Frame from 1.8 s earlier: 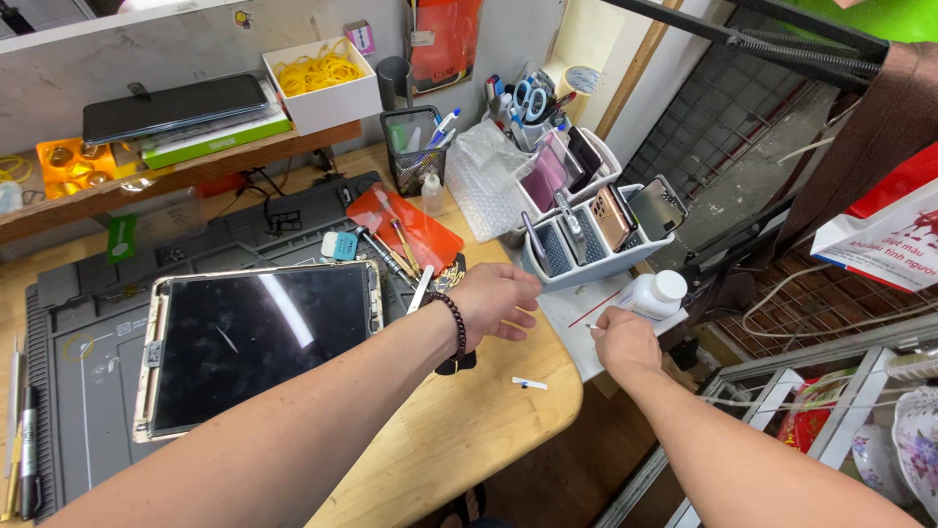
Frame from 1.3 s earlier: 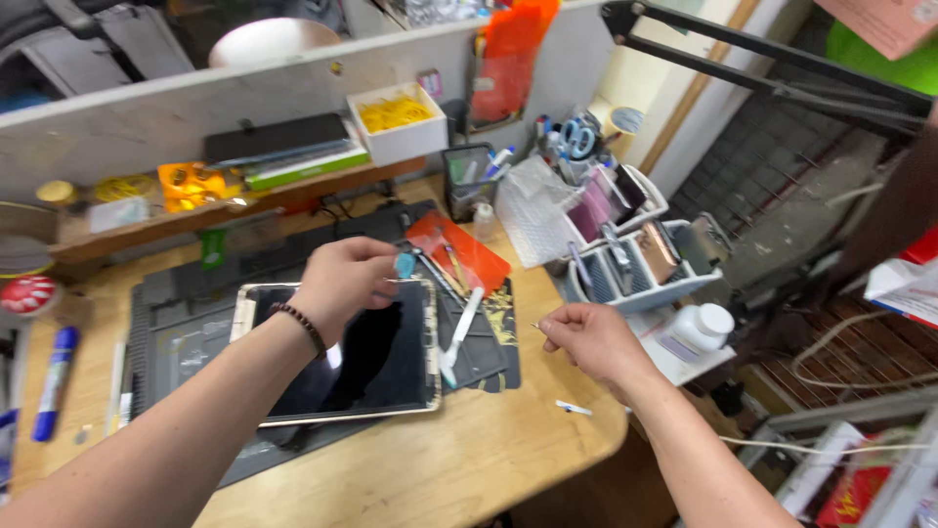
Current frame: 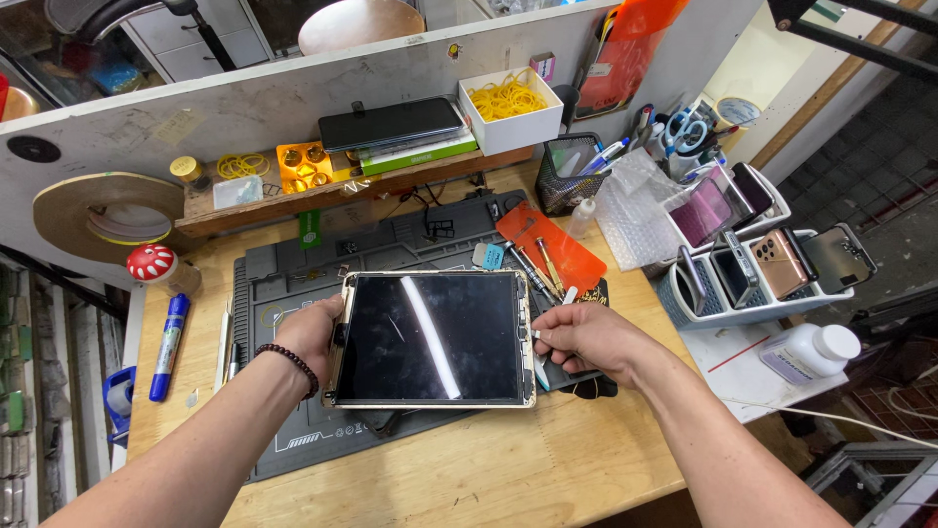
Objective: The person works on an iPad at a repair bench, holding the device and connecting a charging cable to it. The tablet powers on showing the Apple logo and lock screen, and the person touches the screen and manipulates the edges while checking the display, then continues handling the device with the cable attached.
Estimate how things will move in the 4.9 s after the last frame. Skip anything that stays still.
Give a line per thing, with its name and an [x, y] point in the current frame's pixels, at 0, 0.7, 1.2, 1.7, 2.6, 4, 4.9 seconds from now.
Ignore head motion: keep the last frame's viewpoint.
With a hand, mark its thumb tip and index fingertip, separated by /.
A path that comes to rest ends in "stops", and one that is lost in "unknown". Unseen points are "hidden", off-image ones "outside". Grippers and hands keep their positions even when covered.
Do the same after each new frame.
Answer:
left hand: [339, 296]/[354, 301] [340, 296]/[358, 304] [349, 294]/[371, 306] [357, 298]/[377, 299] [363, 296]/[372, 281] [358, 301]/[365, 283] [358, 303]/[368, 286]
right hand: [541, 336]/[532, 336] [539, 334]/[531, 326] [538, 335]/[530, 328] [551, 321]/[545, 303] [553, 300]/[545, 272] [542, 306]/[538, 274] [547, 311]/[543, 278]

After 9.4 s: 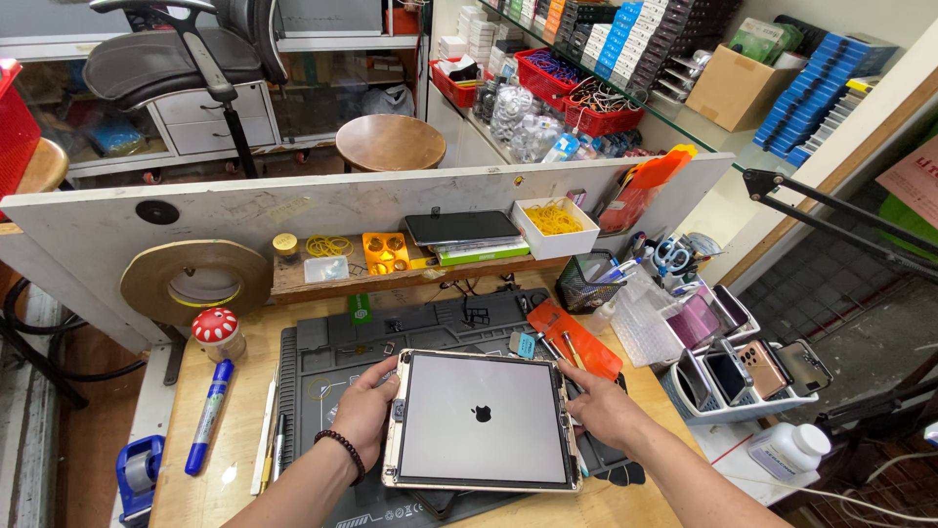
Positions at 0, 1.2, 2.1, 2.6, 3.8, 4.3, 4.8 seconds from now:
white charging cable: [799, 490] [803, 488] [804, 489] [801, 488] [807, 484] [871, 502] [853, 497]
left hand: [396, 378]/[404, 360] [397, 377]/[404, 360] [397, 378]/[405, 360] [396, 378]/[403, 360] [395, 380]/[404, 373] [388, 382]/[399, 384] [381, 376]/[388, 382]
right hand: [569, 407]/[561, 366] [569, 407]/[561, 364] [569, 406]/[562, 364] [567, 406]/[560, 364] [579, 405]/[570, 369] [587, 395]/[598, 458] [577, 410]/[581, 474]

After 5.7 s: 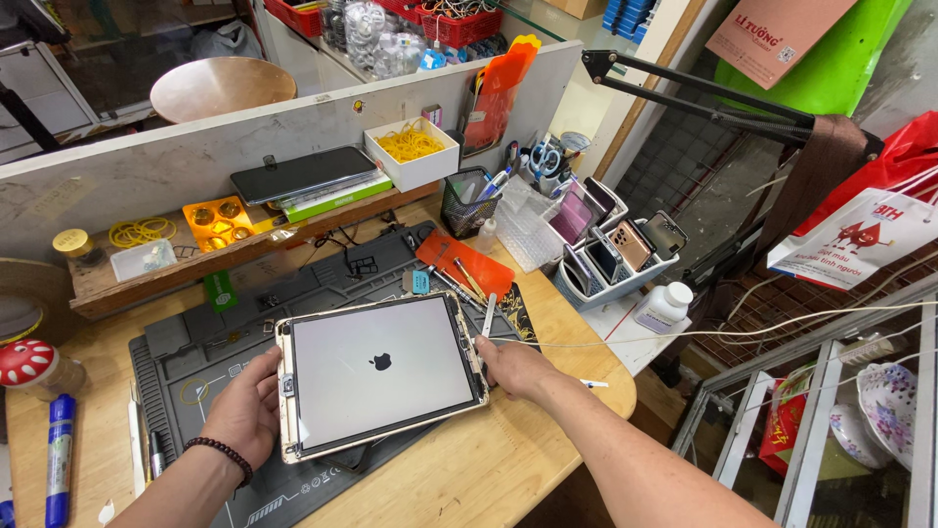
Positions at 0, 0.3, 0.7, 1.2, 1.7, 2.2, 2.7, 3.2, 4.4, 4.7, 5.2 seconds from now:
white charging cable: [706, 333] [706, 333] [704, 333] [706, 332] [686, 335] [686, 335] [683, 334] [685, 335] [686, 333] [679, 336] [670, 337]
left hand: [272, 352]/[287, 358] [274, 350]/[287, 357] [274, 350]/[287, 356] [275, 351]/[289, 357] [280, 351]/[285, 343] [287, 349]/[290, 338] [298, 344]/[290, 339] stops

